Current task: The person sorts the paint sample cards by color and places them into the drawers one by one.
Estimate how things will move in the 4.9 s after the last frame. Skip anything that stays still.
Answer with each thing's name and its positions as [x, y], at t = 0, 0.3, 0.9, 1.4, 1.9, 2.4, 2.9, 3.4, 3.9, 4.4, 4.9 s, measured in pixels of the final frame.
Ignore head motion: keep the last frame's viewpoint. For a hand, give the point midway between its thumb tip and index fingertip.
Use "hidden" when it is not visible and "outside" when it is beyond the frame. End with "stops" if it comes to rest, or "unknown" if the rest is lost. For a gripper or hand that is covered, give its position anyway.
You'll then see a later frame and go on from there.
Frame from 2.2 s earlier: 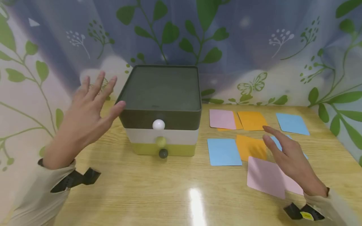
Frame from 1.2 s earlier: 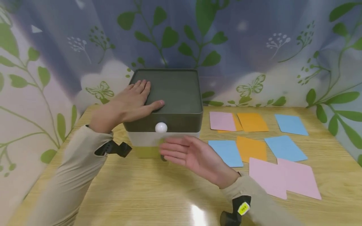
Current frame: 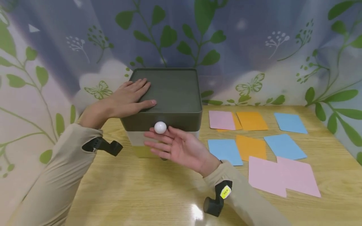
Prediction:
dark green drawer with white knob: [162, 122] [162, 124] [157, 134] [156, 142] [156, 146] stops
pink sample card: [267, 176] [267, 176] [267, 176] [267, 176] [267, 176] [267, 176] [267, 176] [266, 176] [266, 175] [267, 171] [261, 160]
right hand: [161, 126] [160, 131] [157, 151] [156, 164] [162, 180] [223, 162] [258, 167] [256, 167] [257, 163] [262, 154] [263, 146]

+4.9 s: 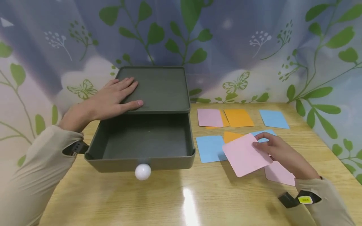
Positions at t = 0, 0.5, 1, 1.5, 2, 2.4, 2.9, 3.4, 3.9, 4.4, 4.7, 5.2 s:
pink sample card: [247, 155] [236, 147] [230, 136] [210, 130] [174, 136] [145, 141] stops
pink sample card: [280, 173] [280, 173] [280, 173] [280, 173] [280, 173] [280, 173] [280, 173] [280, 173] [278, 169] [278, 170] [277, 175] [269, 174]
right hand: [249, 142] [245, 136] [239, 127] [225, 117] [202, 118] [214, 116] [236, 125] [256, 150] [269, 160] [268, 161] [269, 162] [267, 154]

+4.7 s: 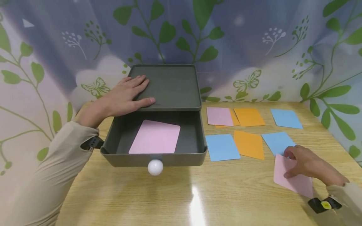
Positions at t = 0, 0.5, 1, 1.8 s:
pink sample card: [293, 175] [286, 173] [266, 156] [249, 147]
right hand: [280, 163] [279, 154] [269, 145] [257, 137]

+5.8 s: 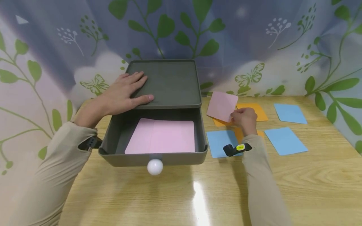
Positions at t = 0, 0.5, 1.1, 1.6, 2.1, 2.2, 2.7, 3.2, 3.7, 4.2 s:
pink sample card: [222, 106] [227, 114] [227, 120] [226, 118] [232, 114] [232, 116] [220, 125] [199, 126] [182, 131] [166, 132]
right hand: [230, 115] [235, 115] [238, 121] [239, 120] [247, 116] [248, 117] [239, 121] [216, 120] [208, 118] [211, 135]

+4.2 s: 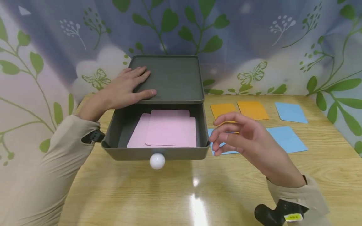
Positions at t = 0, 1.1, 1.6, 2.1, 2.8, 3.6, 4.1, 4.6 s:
dark green drawer with white knob: [157, 134] [157, 134] [159, 132] [167, 126] [169, 116] [170, 112] [172, 114] [172, 114]
right hand: [213, 132] [169, 166] [166, 158] [173, 141] [174, 123] [174, 117] [174, 114] [173, 123]

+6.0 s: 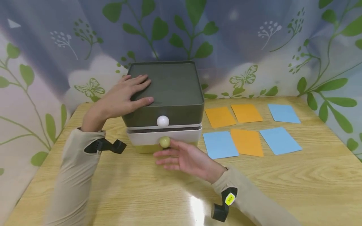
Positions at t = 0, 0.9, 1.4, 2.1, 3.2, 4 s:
white drawer with yellow-green knob: [165, 136] [162, 148] [163, 158] stops
right hand: [165, 141] [160, 170] [161, 187] [170, 197] [269, 137] [278, 136]

